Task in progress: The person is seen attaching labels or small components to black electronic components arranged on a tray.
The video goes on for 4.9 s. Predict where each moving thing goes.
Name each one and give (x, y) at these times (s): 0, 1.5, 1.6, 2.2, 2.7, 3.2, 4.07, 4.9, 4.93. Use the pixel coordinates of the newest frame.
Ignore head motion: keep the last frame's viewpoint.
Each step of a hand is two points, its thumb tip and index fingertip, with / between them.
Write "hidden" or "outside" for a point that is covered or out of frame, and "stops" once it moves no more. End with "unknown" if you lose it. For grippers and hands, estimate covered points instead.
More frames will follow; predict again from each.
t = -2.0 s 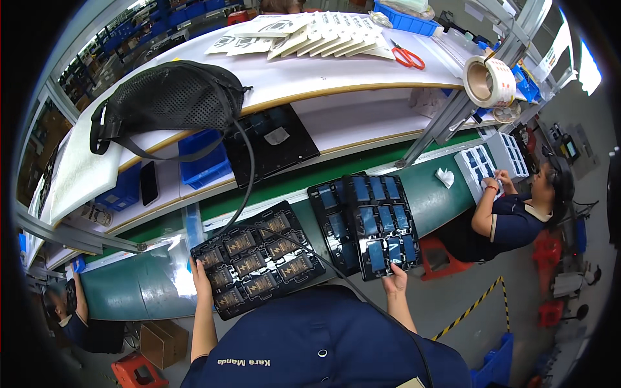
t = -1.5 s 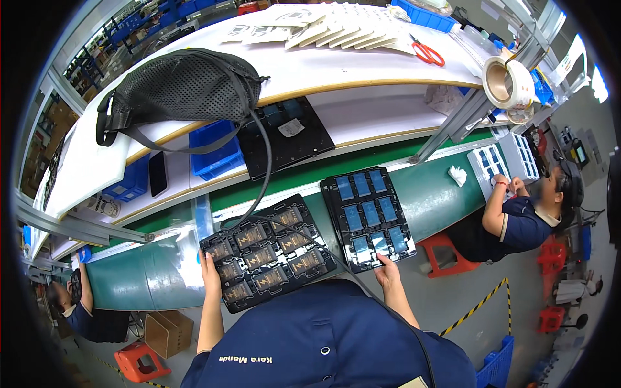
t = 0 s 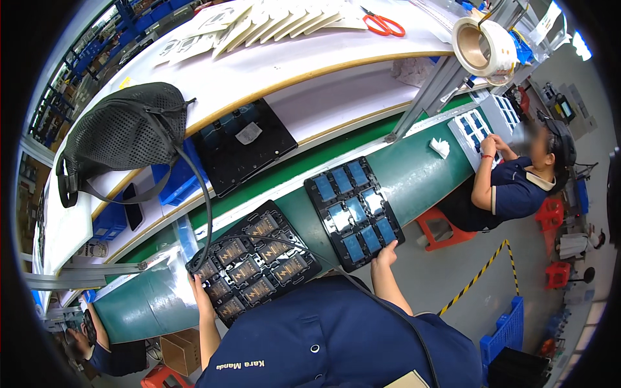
black tray of blue-covered components: (354, 212) (365, 206) stops
black tray of gold-printed components: (252, 264) (280, 237) (278, 238) (272, 239) stops
blue film label: hidden (208, 231) (206, 235) (240, 278) (247, 284) (261, 270) (259, 276) (251, 278) (253, 277)
blue film label: hidden hidden hidden hidden hidden (217, 318) (252, 310) (245, 306) (244, 303)
left hand: (195, 276)/(191, 271) (212, 245)/(214, 236) (208, 249)/(209, 240) (237, 294)/(229, 267) (240, 289)/(239, 284) (223, 298)/(221, 297) (248, 304)/(248, 300) (243, 300)/(245, 299) (241, 300)/(243, 299)
right hand: (396, 238)/(384, 239) (330, 206)/(341, 201) (330, 206)/(342, 197) (248, 286)/(235, 265) (251, 288)/(244, 278) (271, 265)/(268, 261) (267, 270)/(266, 260) (264, 269)/(260, 257) (264, 268)/(259, 256)

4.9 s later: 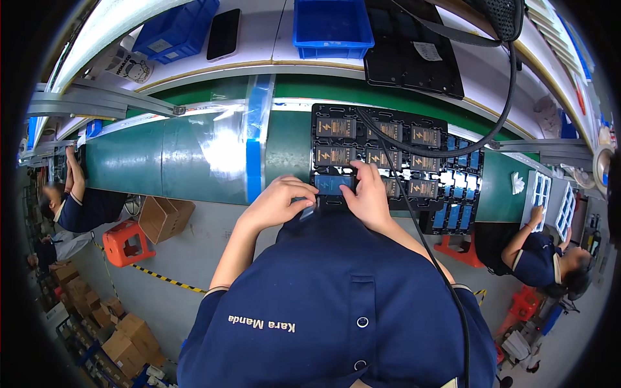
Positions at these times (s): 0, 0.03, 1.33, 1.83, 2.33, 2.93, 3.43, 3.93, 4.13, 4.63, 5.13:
blue film label: (307, 212) (310, 208) (300, 187) (336, 151) (340, 156) (336, 157) (336, 157) (334, 158) (332, 158) stops
blue film label: hidden hidden hidden hidden hidden hidden hidden (257, 179) (258, 182) (284, 153) (311, 165)
left hand: (310, 204)/(311, 204) (309, 203)/(311, 203) (294, 190)/(276, 199) (220, 134)/(205, 118) (315, 172)/(303, 135) (321, 181)/(314, 152) (321, 181)/(321, 159) (261, 187)/(252, 172) (261, 195)/(253, 179) (283, 166)/(279, 150) (303, 168)/(301, 160)
right hand: (349, 182)/(352, 168) (350, 181)/(354, 166) (315, 175)/(313, 170) (353, 152)/(354, 146) (358, 157)/(363, 147) (351, 156)/(356, 149) (350, 157)/(355, 149) (352, 159)/(353, 148) (349, 158)/(349, 149) (310, 174)/(310, 150) (317, 168)/(314, 154)

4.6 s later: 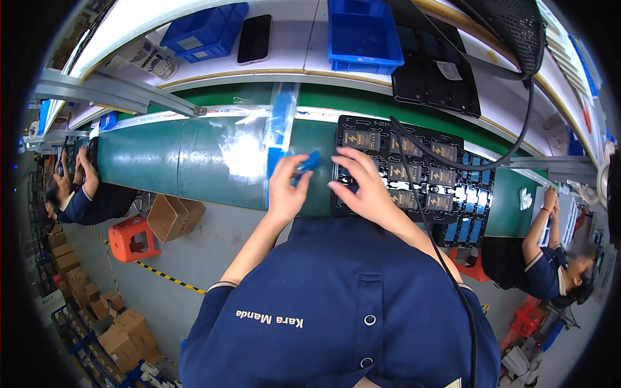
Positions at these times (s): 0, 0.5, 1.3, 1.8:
blue film label: (309, 162) (335, 175) (359, 142) (359, 143)
left hand: (307, 174)/(304, 159) (328, 177)/(326, 170) (338, 177)/(325, 171) (343, 171)/(334, 167)
right hand: (335, 184)/(337, 160) (342, 179)/(339, 165) (376, 143)/(379, 132) (375, 144)/(378, 138)

